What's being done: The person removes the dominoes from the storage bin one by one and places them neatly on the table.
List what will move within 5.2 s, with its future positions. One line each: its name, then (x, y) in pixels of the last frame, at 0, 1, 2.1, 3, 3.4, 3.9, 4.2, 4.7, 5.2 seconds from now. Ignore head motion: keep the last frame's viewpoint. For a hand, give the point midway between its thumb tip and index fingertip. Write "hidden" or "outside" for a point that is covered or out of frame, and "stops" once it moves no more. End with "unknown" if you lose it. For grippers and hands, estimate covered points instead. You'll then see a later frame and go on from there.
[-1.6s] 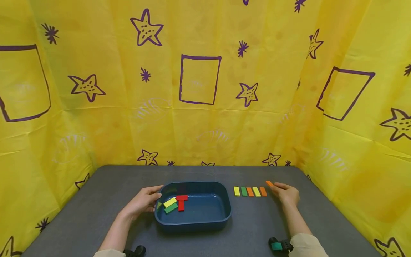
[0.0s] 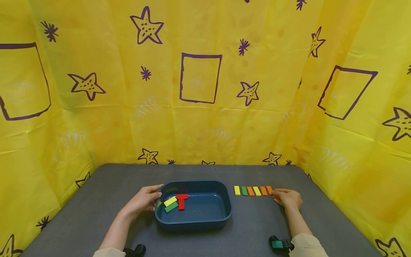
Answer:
right hand: (273, 194) (264, 184) (231, 174) (190, 183) (185, 186) (183, 194) (183, 196) (184, 197) (184, 200)

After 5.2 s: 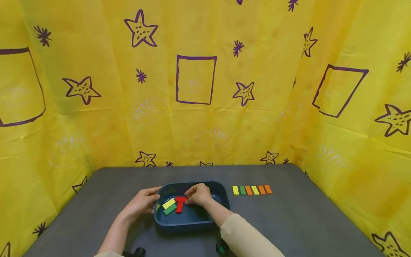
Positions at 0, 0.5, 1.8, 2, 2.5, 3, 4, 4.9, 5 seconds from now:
red domino: (181, 199) (181, 200) (183, 191) (184, 189) (189, 183) (202, 173) (243, 171) (273, 181) (274, 182)
right hand: (182, 201) (183, 203) (184, 193) (186, 190) (191, 184) (203, 175) (246, 174) (278, 185) (279, 186)

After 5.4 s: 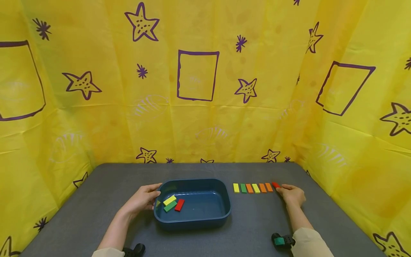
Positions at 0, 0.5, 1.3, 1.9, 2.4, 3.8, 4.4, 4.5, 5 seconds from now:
right hand: (280, 189) (279, 190) (279, 188) (262, 174) (231, 172) (176, 197) (175, 206) stops

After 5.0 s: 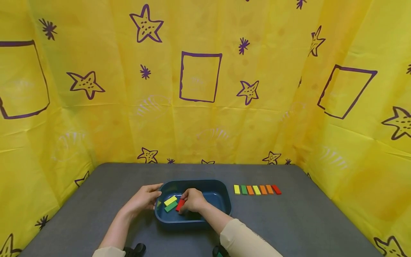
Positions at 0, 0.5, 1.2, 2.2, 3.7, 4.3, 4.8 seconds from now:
red domino: (180, 205) (182, 200) (184, 192) (210, 175) (261, 177) (281, 180) (285, 185)
right hand: (177, 209) (178, 205) (180, 195) (207, 175) (261, 179) (280, 183) (286, 188)

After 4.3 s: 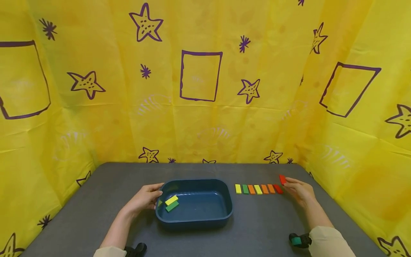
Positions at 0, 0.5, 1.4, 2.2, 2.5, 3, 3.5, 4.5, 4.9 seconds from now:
red domino: (283, 180) (287, 184) (285, 188) stops
right hand: (282, 182) (288, 188) (288, 190) (287, 191) (289, 187) (281, 177) (251, 170) (206, 177) (187, 184)

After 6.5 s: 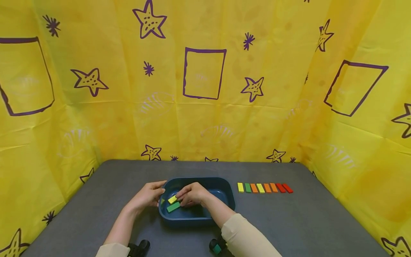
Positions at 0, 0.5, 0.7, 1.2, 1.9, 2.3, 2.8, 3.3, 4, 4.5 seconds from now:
green domino: (173, 207) (174, 208) (174, 208) (172, 206) (175, 198) (182, 189) (195, 180) (211, 173) (242, 169) (270, 172)
right hand: (175, 204) (175, 209) (175, 210) (173, 207) (175, 196) (182, 188) (196, 179) (213, 174) (244, 170) (272, 174)

